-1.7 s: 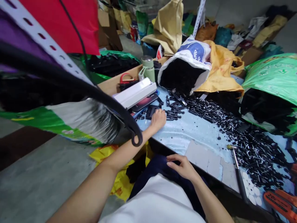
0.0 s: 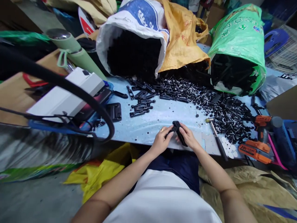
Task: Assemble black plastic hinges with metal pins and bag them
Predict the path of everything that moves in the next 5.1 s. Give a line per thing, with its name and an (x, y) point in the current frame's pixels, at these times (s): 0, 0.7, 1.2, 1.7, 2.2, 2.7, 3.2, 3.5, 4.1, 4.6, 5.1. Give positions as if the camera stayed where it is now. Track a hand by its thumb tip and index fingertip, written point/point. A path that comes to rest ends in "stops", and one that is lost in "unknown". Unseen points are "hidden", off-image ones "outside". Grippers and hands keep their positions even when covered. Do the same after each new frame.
black plastic hinge body: (180, 134) (185, 130) (180, 131) (182, 137) (175, 137) (175, 135) (175, 138) (175, 136) (180, 133) stops
black plastic link arm: (170, 131) (176, 131) (173, 140) (171, 146) (165, 149) (160, 134) (159, 135) (159, 135) (171, 139) stops
forked black plastic hinge plate: hidden hidden hidden hidden hidden (190, 144) (188, 143) (188, 140) (196, 143) stops
left hand: (171, 132)/(174, 126) (176, 132)/(180, 125) (174, 130)/(178, 123) (177, 134)/(182, 132) (171, 135)/(175, 132) (178, 138)/(180, 134) (183, 146)/(180, 136) (182, 143)/(180, 135) (192, 117)/(193, 117) (172, 125)/(169, 127) (170, 130)/(173, 128)
right hand: (178, 128)/(174, 122) (183, 137)/(179, 123) (177, 136)/(177, 123) (205, 102)/(205, 98) (236, 102)/(237, 101) (193, 146)/(193, 143) (187, 144)/(189, 142) (188, 141)/(190, 138) (206, 121)/(204, 118) (196, 123)/(194, 122) (191, 135)/(189, 134)

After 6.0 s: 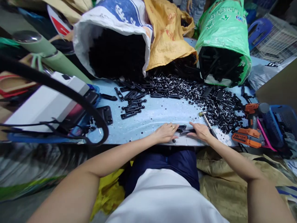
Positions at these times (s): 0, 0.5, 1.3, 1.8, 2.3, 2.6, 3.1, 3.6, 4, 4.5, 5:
black plastic hinge body: (181, 128) (188, 176) (170, 107) stops
black plastic hinge body: hidden hidden hidden (181, 122) (184, 128) (179, 130) (177, 123) (173, 134) stops
black plastic link arm: hidden hidden hidden hidden (166, 125) (169, 127) (168, 133) (167, 139) (166, 142) (165, 144) hidden
left hand: (177, 137)/(177, 126) (172, 167)/(183, 162) (140, 87)/(138, 85) (118, 90)/(116, 87) (166, 127)/(170, 123) (173, 127)/(175, 120) (171, 125)/(175, 115) (168, 132)/(175, 125) (168, 131)/(174, 128) (165, 132)/(171, 129) (170, 133)/(174, 127)
right hand: (186, 135)/(188, 127) (196, 164)/(181, 161) (193, 76)/(195, 77) (181, 123)/(178, 115) (181, 130)/(178, 123) (177, 122)/(172, 116) (175, 127)/(173, 114) (200, 104)/(200, 100) (218, 91)/(219, 86) (222, 90)/(220, 87) (222, 87)/(220, 85)

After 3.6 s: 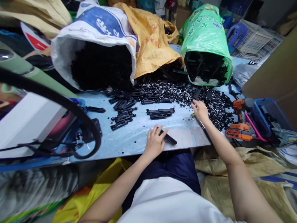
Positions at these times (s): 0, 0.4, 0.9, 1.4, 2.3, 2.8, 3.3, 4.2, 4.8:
black plastic hinge body: (168, 138) (169, 136) (166, 137) (167, 136) (169, 134) (169, 133) (170, 133) (169, 133) (164, 134)
forked black plastic hinge plate: hidden hidden hidden (207, 87) (184, 121) (185, 128) stops
left hand: (162, 138)/(168, 129) (162, 136)/(169, 133) (160, 137)/(165, 134) (165, 138)/(168, 131) (172, 138)/(171, 132) (171, 136)/(171, 131) (172, 136)/(171, 130) (172, 138)/(171, 130) (148, 113)/(139, 99)
right hand: (191, 105)/(190, 101) (206, 91)/(207, 86) (210, 89)/(209, 87) (210, 87)/(208, 85) (181, 123)/(183, 123) (182, 129)/(182, 126) stops

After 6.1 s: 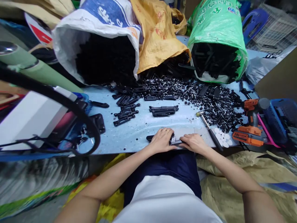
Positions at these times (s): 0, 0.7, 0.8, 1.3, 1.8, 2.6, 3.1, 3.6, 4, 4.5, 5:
black plastic hinge body: (167, 136) (165, 137) (165, 138) (170, 134) (170, 134) (170, 134) (169, 133) (169, 134) (173, 138) (179, 175) (163, 111)
black plastic link arm: (150, 138) (146, 139) (145, 139) (160, 145) (162, 142) (162, 142) (161, 141) (163, 142) hidden hidden hidden
forked black plastic hinge plate: (180, 142) (176, 143) (175, 143) (185, 140) (185, 138) (185, 138) (185, 138) (185, 138) (184, 141) hidden hidden
left hand: (177, 148)/(173, 134) (173, 147)/(170, 135) (171, 145)/(169, 137) (179, 135)/(177, 126) (189, 104)/(191, 106) (155, 131)/(157, 129) (157, 133)/(160, 129) (160, 136)/(163, 130) (174, 134)/(166, 135) (167, 182)/(179, 158) (172, 116)/(170, 110)
right hand: (179, 145)/(181, 141) (174, 145)/(177, 141) (175, 143)/(177, 140) (180, 140)/(183, 137) (190, 126)/(190, 124) (181, 129)/(181, 128) (180, 131)/(178, 130) (180, 142)/(176, 133) (183, 143)/(191, 140) unknown

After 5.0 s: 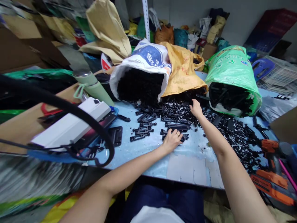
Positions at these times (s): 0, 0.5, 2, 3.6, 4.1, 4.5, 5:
black plastic hinge body: hidden (192, 101) (181, 147) (172, 156) (172, 156) (172, 156) (176, 154)
left hand: (183, 142)/(182, 136) (144, 109)/(146, 108) (172, 150)/(177, 141) unknown
right hand: (190, 105)/(190, 101) (190, 105)/(192, 100) (179, 153)/(179, 139) (235, 85)/(235, 86) unknown

